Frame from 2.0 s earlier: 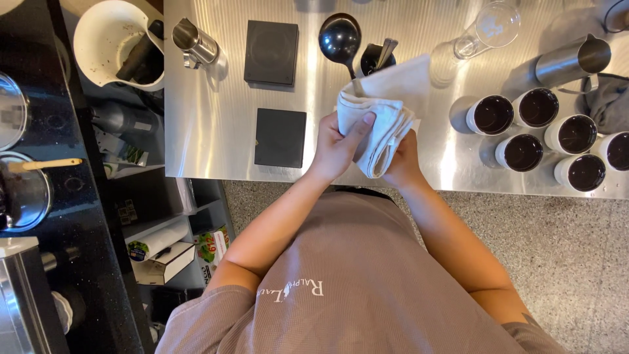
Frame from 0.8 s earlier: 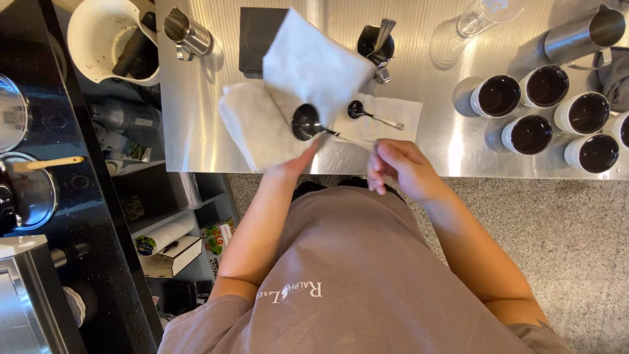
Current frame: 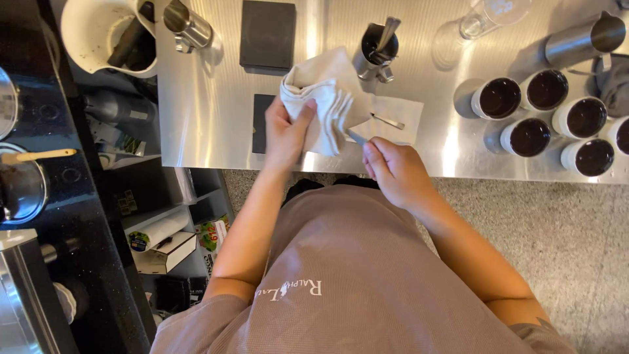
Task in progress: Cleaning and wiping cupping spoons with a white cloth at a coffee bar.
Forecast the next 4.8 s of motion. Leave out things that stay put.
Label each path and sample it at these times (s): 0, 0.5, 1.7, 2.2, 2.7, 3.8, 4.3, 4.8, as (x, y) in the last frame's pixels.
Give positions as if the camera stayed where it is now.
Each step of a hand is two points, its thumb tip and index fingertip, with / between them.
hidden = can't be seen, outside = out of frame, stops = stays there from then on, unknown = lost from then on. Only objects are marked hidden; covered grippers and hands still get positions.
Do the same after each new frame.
white wiping cloth: (322, 98) (293, 90) (329, 89) (303, 86) (306, 85) (341, 105) (372, 136) (366, 135)
black cupping spoon: (354, 136) (343, 125) (342, 108) (335, 133) (386, 89) (330, 84) (346, 94) (378, 101)
left hand: (312, 102)/(311, 88) (280, 102)/(285, 97) (320, 128)/(325, 103) (301, 93)/(301, 88) (243, 102)/(288, 67) (321, 99)/(336, 98) (361, 132)/(367, 125) (363, 136)/(364, 120)
right hand: (368, 147)/(371, 164) (372, 152)/(374, 163) (371, 144)/(370, 166) (351, 156)/(357, 172) (401, 137)/(390, 155) (349, 145)/(350, 152) (371, 158)/(361, 148) (409, 132)/(403, 129)

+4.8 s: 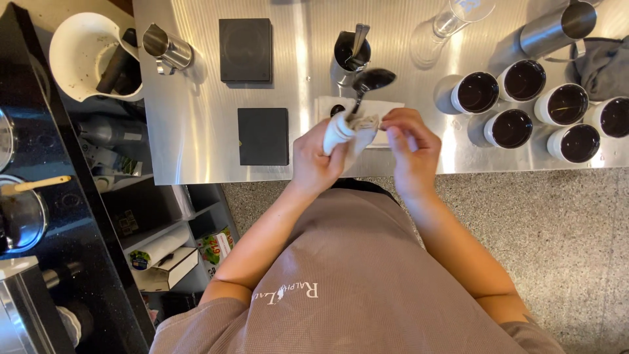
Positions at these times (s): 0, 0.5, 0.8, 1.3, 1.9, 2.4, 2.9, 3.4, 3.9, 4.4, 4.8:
white wiping cloth: (349, 136) (363, 145) (365, 156) (338, 125) (321, 107) (326, 105) (357, 120) (365, 129) (244, 124) (255, 127) (275, 127)
black cupping spoon: (358, 101) (392, 123) (399, 111) (496, 69) (381, 124) (346, 139) (326, 91) (336, 96) (369, 132) (354, 127) (350, 125)
left hand: (346, 136)/(345, 121) (363, 155)/(361, 140) (367, 156)/(365, 144) (316, 126)/(325, 112) (289, 92)/(336, 70) (311, 100)/(307, 88) (339, 119)/(343, 112) (347, 126)/(349, 118) (220, 124)/(252, 100) (230, 124)/(256, 104) (236, 122)/(269, 103)
right hand: (390, 129)/(385, 127) (378, 143)/(377, 137) (383, 132)/(380, 126) (485, 105)/(471, 103) (395, 147)/(387, 151) (351, 154)/(348, 149) (359, 147)/(353, 149) (365, 148)/(360, 148) (401, 148)/(402, 162) (381, 130)/(390, 144) (383, 121)/(395, 129)

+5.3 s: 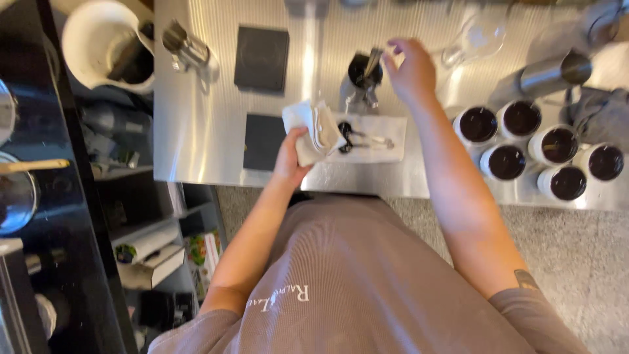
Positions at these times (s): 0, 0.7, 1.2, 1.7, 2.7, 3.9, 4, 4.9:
white wiping cloth: (313, 132) (315, 118) (312, 115) (314, 111) (318, 109) (300, 103) (298, 108) (316, 119)
black cupping spoon: (374, 62) (372, 91) (388, 82) (389, 83) (343, 142) (324, 142) (322, 144) (334, 146)
left hand: (303, 130)/(314, 123) (299, 121)/(314, 111) (296, 119)/(311, 105) (291, 117)/(309, 102) (318, 110)/(319, 102) (303, 109)/(302, 101) (307, 117)/(306, 105) (306, 121)/(305, 113)
right hand: (386, 55)/(392, 45) (375, 96)/(378, 93) (397, 94)/(399, 90) (396, 93)/(399, 90) (352, 159)/(353, 172) (339, 171)/(345, 188) (338, 173)/(344, 189) (340, 159)/(340, 173)

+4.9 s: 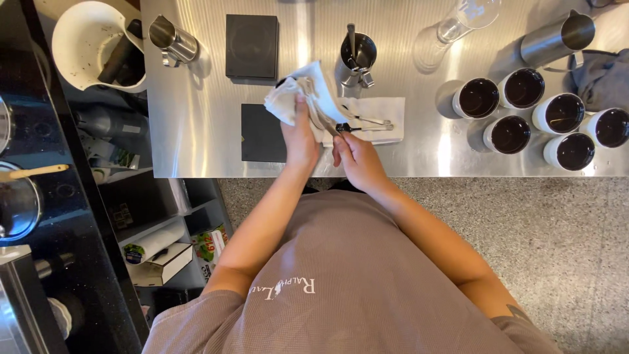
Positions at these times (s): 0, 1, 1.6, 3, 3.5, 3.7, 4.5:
white wiping cloth: (309, 98) (336, 121) (358, 143) (310, 103) stops
black cupping spoon: (329, 125) (320, 95) (384, 102) (335, 130) stops
left hand: (298, 102)/(297, 93) (337, 130)/(341, 131) (357, 150)/(362, 135) (316, 106)/(306, 91) (308, 104)/(308, 95) (300, 100)/(305, 92) (280, 109)/(305, 94)
right hand: (336, 138)/(337, 153) (342, 148)/(345, 158) (374, 124)/(374, 121) (373, 148)/(370, 127) (409, 138)/(408, 144) (412, 144)/(409, 128) (357, 150)/(363, 170)

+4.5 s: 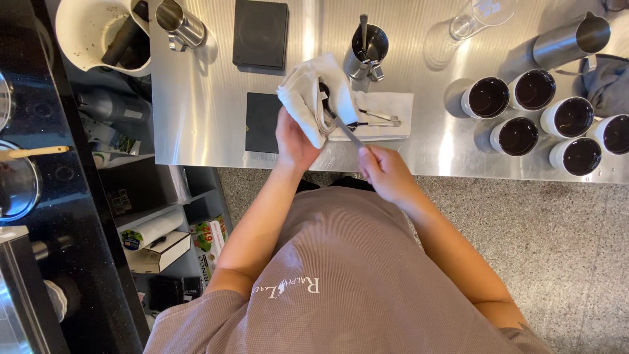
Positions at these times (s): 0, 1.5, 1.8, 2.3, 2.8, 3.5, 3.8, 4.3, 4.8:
white wiping cloth: (316, 98) (355, 120) (319, 104) (305, 116) (326, 104) (338, 101) (329, 115) (322, 105) (347, 113)
black cupping spoon: (340, 124) (344, 90) (378, 92) (384, 98) (369, 98) (352, 145) (353, 147) (347, 124) (334, 120)
left hand: (286, 102)/(312, 89) (354, 129)/(356, 125) (272, 112)/(317, 93) (285, 124)/(308, 103) (302, 105)/(318, 95) (316, 108)/(325, 95) (322, 110)/(326, 102) (316, 98)/(317, 93) (324, 109)/(335, 103)
right hand: (363, 149)/(367, 169) (366, 146)/(360, 159) (394, 139)/(387, 157) (406, 142)/(396, 160) (389, 141)/(371, 145) (361, 157)/(356, 163) (368, 155)/(360, 163) (366, 140)/(360, 151) (366, 143)/(356, 150)

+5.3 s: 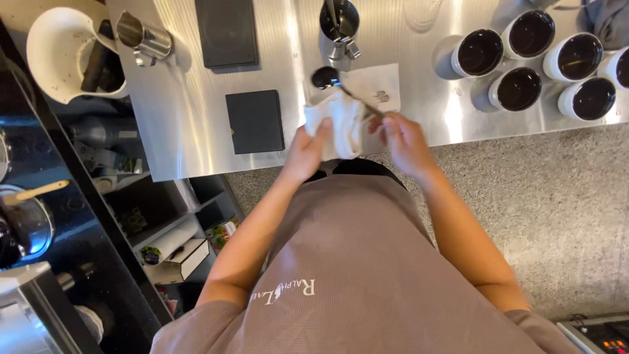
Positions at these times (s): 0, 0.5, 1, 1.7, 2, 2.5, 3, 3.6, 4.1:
white wiping cloth: (336, 123) (242, 102) (241, 109) (274, 95) (274, 90) (283, 92) (295, 87) (289, 89) (290, 89)
black cupping spoon: (351, 94) (391, 82) (340, 95) (325, 115) stops
black cupping spoon: (332, 14) (332, 14) (332, 14) (332, 14) (318, 49) (331, 42) (337, 55) (334, 54) (330, 54)
left hand: (325, 122)/(326, 124) (223, 109)/(225, 98) (220, 116)/(224, 108) (247, 102)/(259, 89) (256, 94)/(263, 85) (260, 95)/(269, 83) (267, 93)/(283, 78) (260, 96)/(276, 80) (261, 99)/(279, 82)
right hand: (385, 123)/(375, 133) (426, 97)/(414, 107) (379, 89)/(382, 107) (353, 34)/(354, 24) (322, 34)/(323, 29) (359, 39)/(360, 37) (372, 59)/(375, 58) (371, 56)/(375, 57) (383, 58)/(389, 53)

